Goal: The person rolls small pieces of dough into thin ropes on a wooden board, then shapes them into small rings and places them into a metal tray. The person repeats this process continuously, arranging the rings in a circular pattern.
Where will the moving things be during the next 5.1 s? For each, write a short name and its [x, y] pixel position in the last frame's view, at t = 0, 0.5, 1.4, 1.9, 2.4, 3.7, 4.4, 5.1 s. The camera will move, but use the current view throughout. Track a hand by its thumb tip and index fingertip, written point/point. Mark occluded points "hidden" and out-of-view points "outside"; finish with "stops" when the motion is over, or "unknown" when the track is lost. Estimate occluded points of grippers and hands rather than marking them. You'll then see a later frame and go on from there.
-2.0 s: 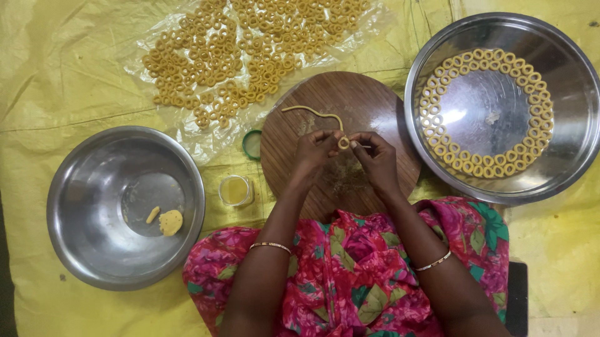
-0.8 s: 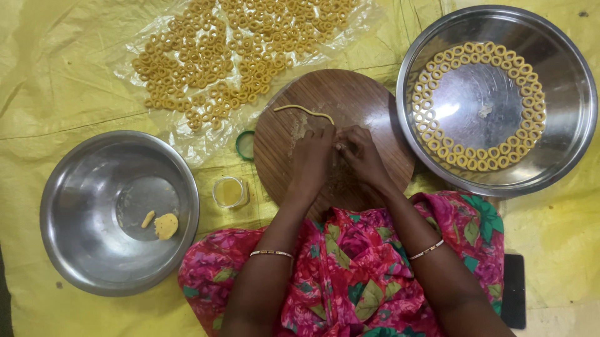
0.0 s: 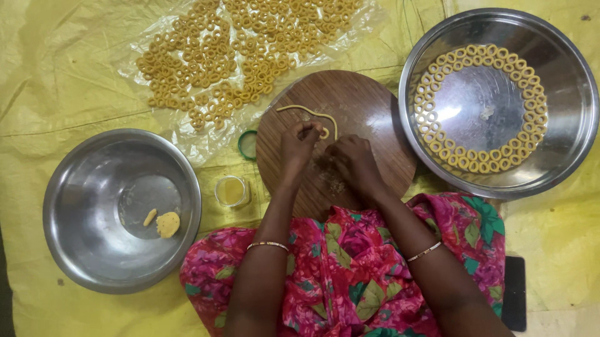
small yellow dough ring: [324, 133] [338, 142] [344, 144] [343, 147] [340, 140] stops
left hand: [319, 127]/[320, 125] [333, 134]/[335, 135] [337, 140]/[338, 140] [337, 143]/[336, 135] [335, 139]/[331, 126] stops
right hand: [334, 162]/[330, 156] [347, 139]/[346, 138] [352, 139]/[349, 135] [349, 142]/[348, 134] [351, 138]/[344, 137] [349, 138]/[345, 137] stops

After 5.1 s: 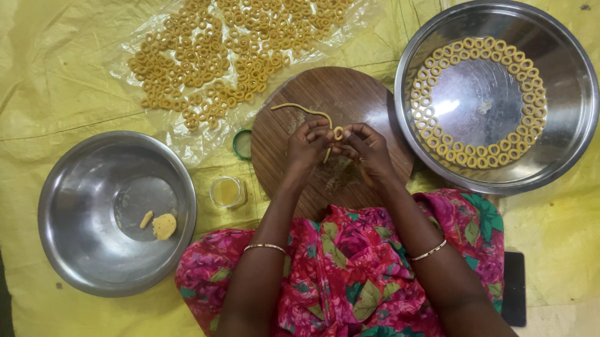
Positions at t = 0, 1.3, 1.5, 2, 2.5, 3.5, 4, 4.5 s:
small yellow dough ring: [338, 133] [301, 123] hidden hidden hidden hidden hidden hidden
left hand: [331, 132]/[326, 122] [299, 129]/[299, 123] [288, 143]/[291, 132] [292, 141]/[293, 139] [292, 128]/[293, 124] [323, 133]/[324, 127] [330, 130]/[332, 128] [334, 134]/[335, 130]
right hand: [347, 133]/[343, 131] [332, 159]/[328, 149] [329, 165]/[325, 155] [328, 167]/[323, 155] [329, 170]/[325, 161] [344, 140]/[341, 136] stops

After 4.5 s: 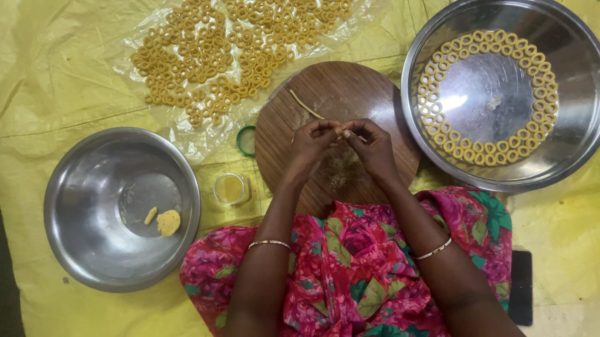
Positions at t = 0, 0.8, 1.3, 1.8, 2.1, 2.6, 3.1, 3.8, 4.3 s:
thin yellow dough rope: [310, 110] [317, 112] [328, 124] [321, 118] stops
small yellow dough ring: [340, 136] [329, 125] [321, 117] [339, 130] [341, 130] [342, 136] [339, 130] stops
left hand: [337, 129]/[337, 125] [337, 138]/[340, 129] [319, 115]/[316, 111] [336, 124]/[333, 120] [336, 127]/[338, 124] [338, 131]/[339, 130] [333, 128]/[331, 119] stops

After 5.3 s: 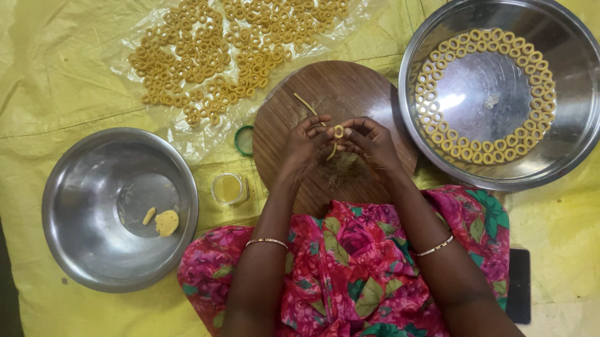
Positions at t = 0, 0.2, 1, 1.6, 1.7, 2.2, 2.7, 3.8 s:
thin yellow dough rope: [321, 122] [321, 122] [315, 121] [311, 119] [312, 120] [326, 114] [320, 109] hidden
small yellow dough ring: [338, 131] [338, 130] [319, 132] [306, 134] [306, 134] hidden hidden hidden
left hand: [331, 131]/[328, 119] [330, 129]/[327, 119] [311, 135]/[311, 123] [316, 131]/[320, 139] [317, 128]/[323, 138] [326, 125]/[327, 116] [331, 123]/[334, 120] [334, 133]/[334, 126]
right hand: [348, 131]/[345, 126] [347, 131]/[344, 126] [333, 163]/[326, 154] [332, 147]/[331, 140] [330, 152]/[329, 144] [344, 132]/[340, 129] [345, 129]/[345, 125] [340, 136]/[342, 128]

